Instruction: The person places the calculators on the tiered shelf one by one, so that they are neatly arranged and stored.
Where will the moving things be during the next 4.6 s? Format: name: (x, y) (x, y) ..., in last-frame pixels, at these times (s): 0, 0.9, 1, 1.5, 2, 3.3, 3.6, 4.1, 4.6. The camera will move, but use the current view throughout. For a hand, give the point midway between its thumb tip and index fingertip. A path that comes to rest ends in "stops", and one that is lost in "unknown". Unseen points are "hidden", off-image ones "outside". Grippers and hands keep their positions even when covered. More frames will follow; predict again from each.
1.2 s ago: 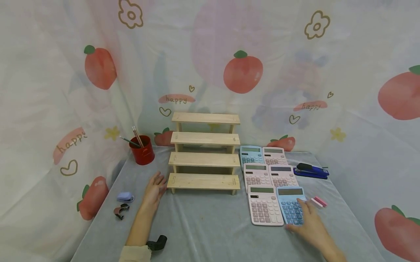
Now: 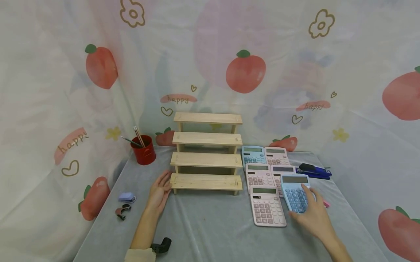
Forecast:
blue calculator: (297, 194) (260, 148) (253, 144) (223, 124) (202, 112) (194, 112) stops
right hand: (299, 200) (261, 154) (255, 149) (222, 129) (199, 115) (197, 120) (212, 137) (245, 167) (261, 204)

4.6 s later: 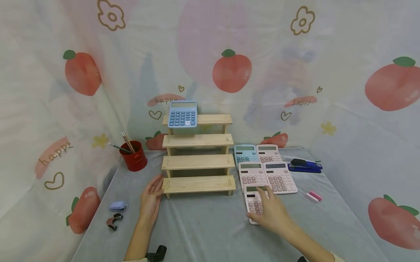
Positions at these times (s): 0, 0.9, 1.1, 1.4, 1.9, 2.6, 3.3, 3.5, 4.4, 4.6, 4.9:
pink calculator: (261, 204) (261, 202) (261, 196) (254, 176) (241, 141) (218, 116) (214, 115) stops
right hand: (254, 203) (255, 209) (255, 202) (250, 182) (235, 147) (212, 120) (207, 120) (208, 117) (247, 138) (258, 152) (271, 170)

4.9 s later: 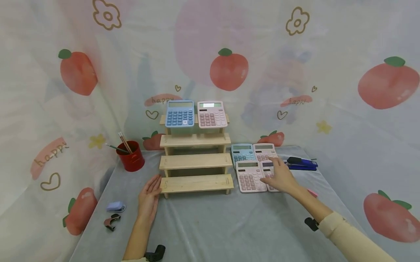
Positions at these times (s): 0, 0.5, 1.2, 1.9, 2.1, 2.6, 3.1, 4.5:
pink calculator: (275, 177) (276, 176) (278, 171) (252, 154) (243, 151) (224, 146) (206, 143) (180, 138)
right hand: (268, 169) (274, 179) (275, 174) (250, 160) (242, 157) (223, 151) (203, 148) (198, 155)

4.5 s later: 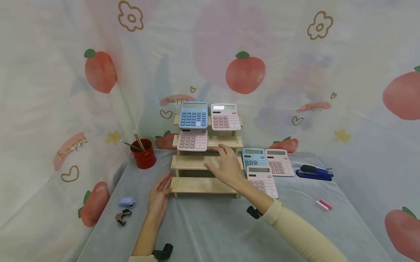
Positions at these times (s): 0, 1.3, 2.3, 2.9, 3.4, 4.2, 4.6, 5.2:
pink calculator: (262, 182) (262, 181) (257, 158) (239, 149) (228, 145) (223, 142) stops
right hand: (210, 157) (257, 186) (255, 164) (236, 154) (222, 150) (215, 147) (217, 145) (262, 160)

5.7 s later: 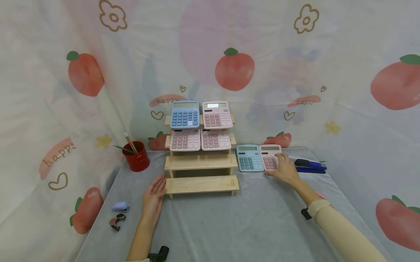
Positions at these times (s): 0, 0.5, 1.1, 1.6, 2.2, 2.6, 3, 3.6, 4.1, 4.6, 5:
pink calculator: (273, 158) (273, 157) (270, 157) (246, 169) (210, 167) (195, 163) (185, 162) stops
right hand: (273, 164) (273, 162) (270, 163) (247, 178) (209, 176) (190, 170) (178, 169) (210, 169) (248, 160) stops

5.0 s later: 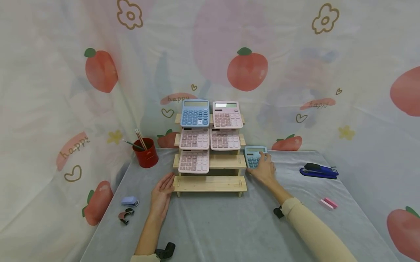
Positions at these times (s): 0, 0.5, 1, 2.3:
light teal calculator: (257, 158) (261, 157) (256, 169) (225, 162)
right hand: (256, 161) (261, 161) (257, 174) (217, 162)

